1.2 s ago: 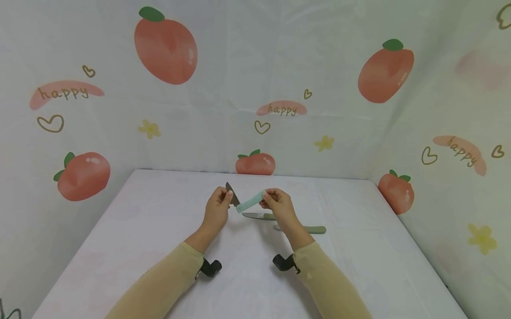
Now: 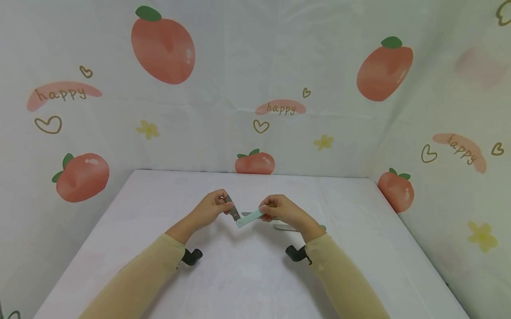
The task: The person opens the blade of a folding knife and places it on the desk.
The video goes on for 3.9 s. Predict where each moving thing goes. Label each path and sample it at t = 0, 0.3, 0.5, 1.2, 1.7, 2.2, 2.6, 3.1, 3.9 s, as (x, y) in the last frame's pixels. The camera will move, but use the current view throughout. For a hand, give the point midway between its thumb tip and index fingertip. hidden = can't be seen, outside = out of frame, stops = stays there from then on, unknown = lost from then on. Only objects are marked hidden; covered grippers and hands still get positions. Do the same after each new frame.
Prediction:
mint green folding knife: (243, 221) (243, 217) (242, 210) (239, 193) (240, 193) (237, 204) (234, 213) (233, 222) (233, 224)
left hand: (228, 206) (228, 202) (224, 198) (218, 189) (219, 190) (216, 200) (212, 209) (210, 221) (206, 225)
right hand: (257, 212) (258, 206) (259, 201) (261, 193) (261, 194) (257, 207) (256, 215) (256, 225) (257, 226)

